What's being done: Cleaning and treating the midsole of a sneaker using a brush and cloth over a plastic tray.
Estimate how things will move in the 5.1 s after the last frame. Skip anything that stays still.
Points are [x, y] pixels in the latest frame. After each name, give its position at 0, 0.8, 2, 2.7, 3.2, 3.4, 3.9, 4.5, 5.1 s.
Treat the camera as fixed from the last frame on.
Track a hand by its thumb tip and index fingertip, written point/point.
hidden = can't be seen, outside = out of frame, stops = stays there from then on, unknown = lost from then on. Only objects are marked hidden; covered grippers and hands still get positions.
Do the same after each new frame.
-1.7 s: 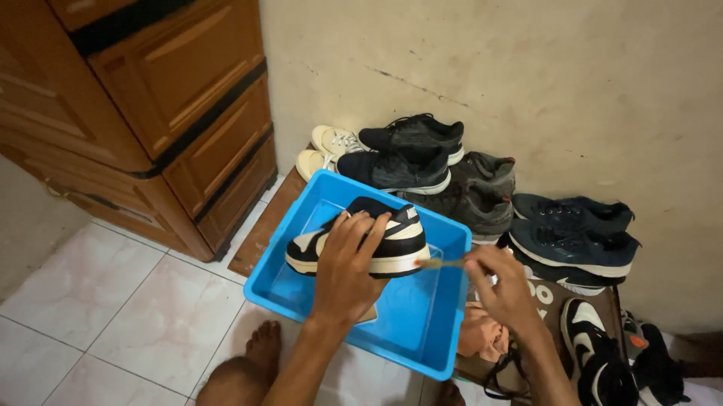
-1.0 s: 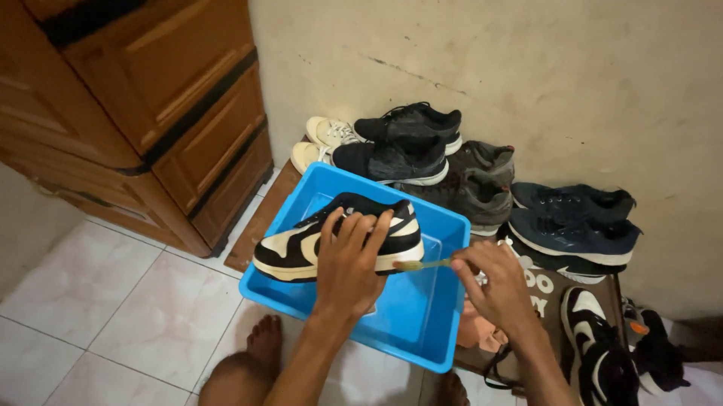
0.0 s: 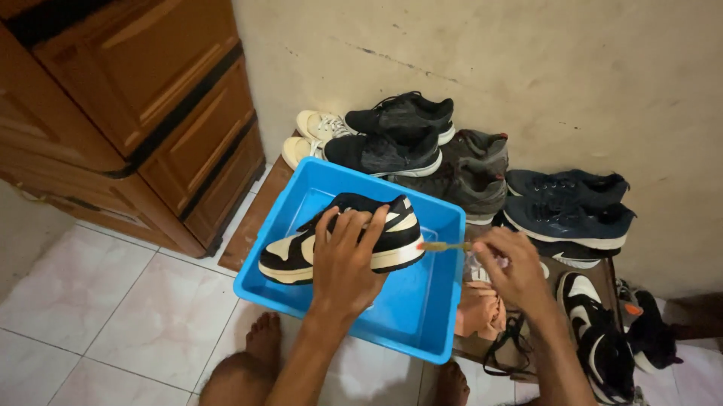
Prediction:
black and white Nike sneaker: [342, 240] [367, 231] [351, 239] [330, 256] [335, 255] [336, 255] [337, 254] [360, 239] [379, 233]
yellowish toothbrush: [450, 246] [447, 254] [443, 257] [433, 251] [416, 266] [439, 256] [416, 268] [431, 265] [454, 251]
left hand: [386, 251]/[388, 209] [396, 250]/[385, 208] [392, 255]/[392, 213] [375, 264]/[383, 220] [378, 269]/[387, 221] [378, 269]/[387, 219] [378, 265]/[387, 218] [393, 265]/[383, 210] [396, 265]/[382, 212]
right hand: [475, 245]/[473, 251] [465, 248]/[465, 261] [467, 253]/[468, 262] [458, 251]/[463, 261] [438, 265]/[443, 265] [469, 257]/[472, 259] [437, 265]/[442, 266] [455, 260]/[456, 264] [469, 250]/[464, 260]

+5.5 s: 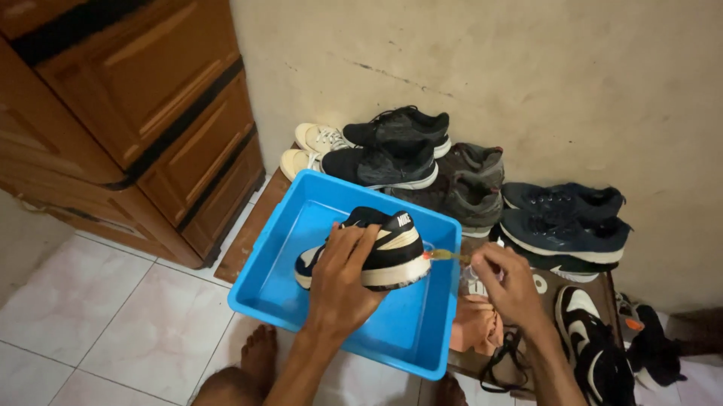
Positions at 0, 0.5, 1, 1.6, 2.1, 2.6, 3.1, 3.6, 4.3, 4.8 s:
black and white Nike sneaker: [366, 249] [349, 256] [346, 262] [331, 273] [331, 273] [331, 274] [336, 269] [345, 266] [345, 266] [328, 269]
yellowish toothbrush: [455, 256] [443, 266] [432, 279] [423, 281] [428, 276] [422, 288] [447, 272] [436, 281] [454, 267] [426, 280]
right hand: [474, 260]/[472, 270] [466, 266]/[466, 277] [457, 275]/[458, 284] [450, 278]/[452, 281] [456, 274]/[459, 271] [444, 286]/[447, 288] [474, 274]/[474, 278] [460, 278]/[455, 282] [470, 268]/[466, 280] [453, 281]/[454, 279]

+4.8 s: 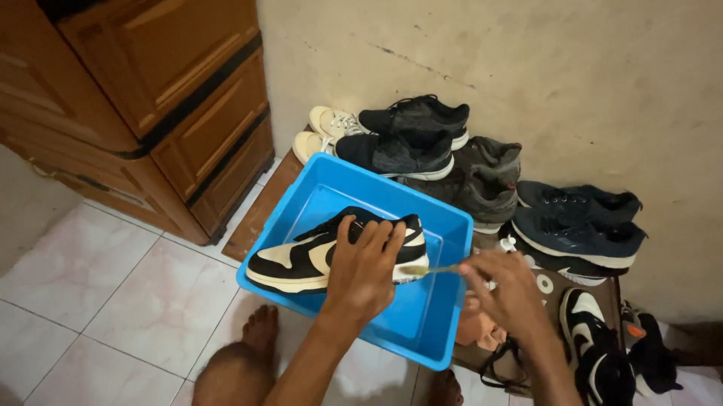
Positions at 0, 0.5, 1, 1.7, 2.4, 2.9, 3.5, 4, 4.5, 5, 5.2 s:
black and white Nike sneaker: [339, 251] [342, 254] [341, 254] [348, 254] [364, 247] [362, 245] [363, 243] [367, 242] [364, 245] [358, 245] [357, 246]
yellowish toothbrush: [435, 270] [443, 270] [428, 277] [457, 262] [475, 260] [464, 259] [468, 257] [461, 263] [450, 272] [464, 263] [461, 267]
left hand: [382, 265]/[400, 225] [383, 267]/[401, 227] [388, 270]/[398, 225] [389, 278]/[396, 220] [401, 270]/[402, 216] [400, 275]/[403, 217] [399, 272]/[405, 218] [400, 274]/[406, 218] [405, 276]/[407, 220] [400, 277]/[406, 221] [395, 275]/[404, 220]
right hand: [462, 272]/[463, 270] [470, 273]/[470, 274] [457, 274]/[457, 276] [484, 265]/[484, 269] [495, 265]/[491, 274] [486, 262]/[484, 271] [489, 260]/[484, 265] [480, 265]/[477, 271] [472, 271]/[471, 275] [486, 264]/[483, 272] [485, 269]/[482, 274]

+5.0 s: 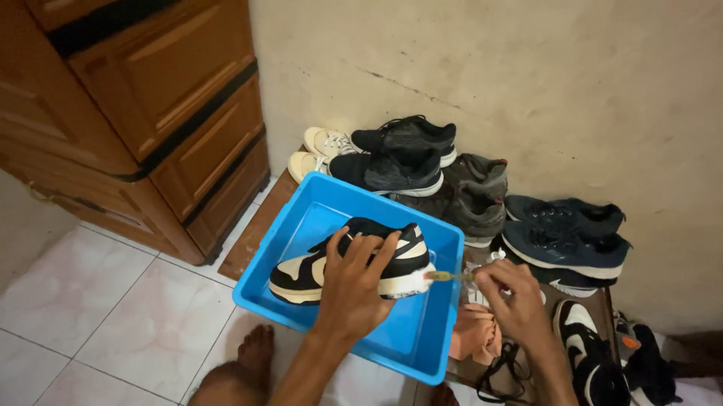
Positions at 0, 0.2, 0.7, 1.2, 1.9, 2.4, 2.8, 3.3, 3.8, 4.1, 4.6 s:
black and white Nike sneaker: [352, 262] [352, 262] [356, 264] [364, 261] [364, 262] [365, 260] [364, 261] [353, 265] [338, 267] stops
yellowish toothbrush: [455, 276] [453, 281] [436, 295] [454, 261] [451, 263] [452, 263] [444, 275] [440, 277] [434, 275] [426, 280] [436, 277]
left hand: [394, 292]/[398, 237] [389, 290]/[396, 237] [401, 290]/[392, 233] [395, 286]/[386, 227] [393, 287]/[382, 227] [393, 289]/[383, 229] [392, 288]/[385, 229] [391, 288]/[385, 232] [378, 288]/[386, 235] stops
right hand: [476, 277]/[475, 285] [476, 282]/[474, 286] [459, 293]/[458, 296] [473, 271]/[462, 288] [467, 272]/[455, 286] [470, 271]/[461, 286] [460, 278]/[451, 291] [460, 280]/[456, 292] [460, 277]/[459, 285] [451, 282]/[451, 287] [464, 278]/[463, 287]

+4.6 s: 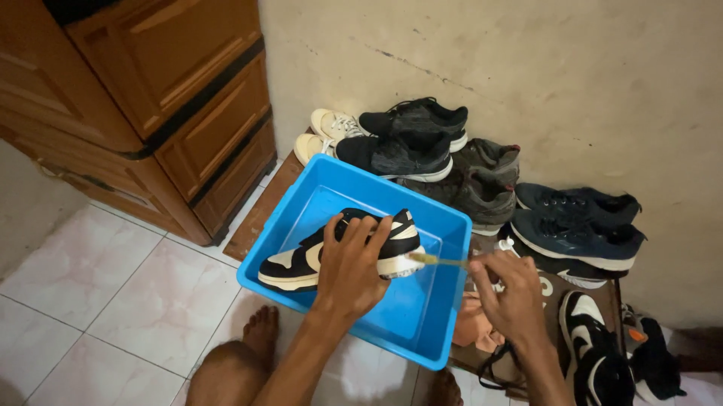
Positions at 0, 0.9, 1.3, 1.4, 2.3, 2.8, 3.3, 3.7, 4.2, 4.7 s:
black and white Nike sneaker: [343, 250] [355, 244] [358, 241] [357, 241] [341, 244] [340, 247] [344, 247] [344, 250] [351, 246] [360, 239]
yellowish toothbrush: [443, 262] [440, 268] [449, 254] [453, 255] [432, 266] [434, 265] [421, 275] [422, 276] [442, 265] [483, 245]
right hand: [471, 264]/[470, 273] [463, 267]/[458, 276] [465, 258]/[459, 269] [471, 258]/[463, 268] [462, 269]/[463, 268] [467, 267]/[473, 264] [444, 274]/[451, 275] [443, 279]/[448, 284] [468, 269]/[467, 272] [501, 261]/[492, 269]

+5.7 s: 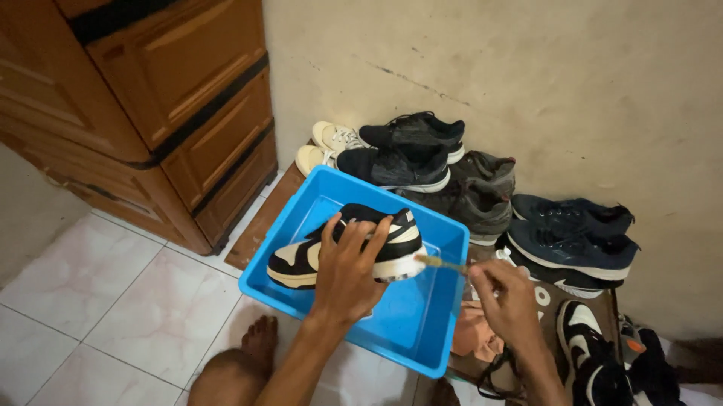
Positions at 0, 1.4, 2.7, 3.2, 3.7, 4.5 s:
black and white Nike sneaker: [349, 247] [341, 253] [371, 231] stops
yellowish toothbrush: [446, 265] [417, 285] [448, 260] [438, 259] [441, 260] [437, 272]
left hand: [388, 271]/[390, 219] [380, 269]/[395, 229] [359, 259]/[365, 218] [372, 267]/[376, 211] [374, 267]/[376, 211] [379, 266]/[375, 211]
right hand: [471, 272]/[468, 278] [446, 289]/[450, 288] [468, 273]/[456, 284] [461, 268]/[452, 275] [463, 269]/[457, 275] [452, 279]/[443, 300]

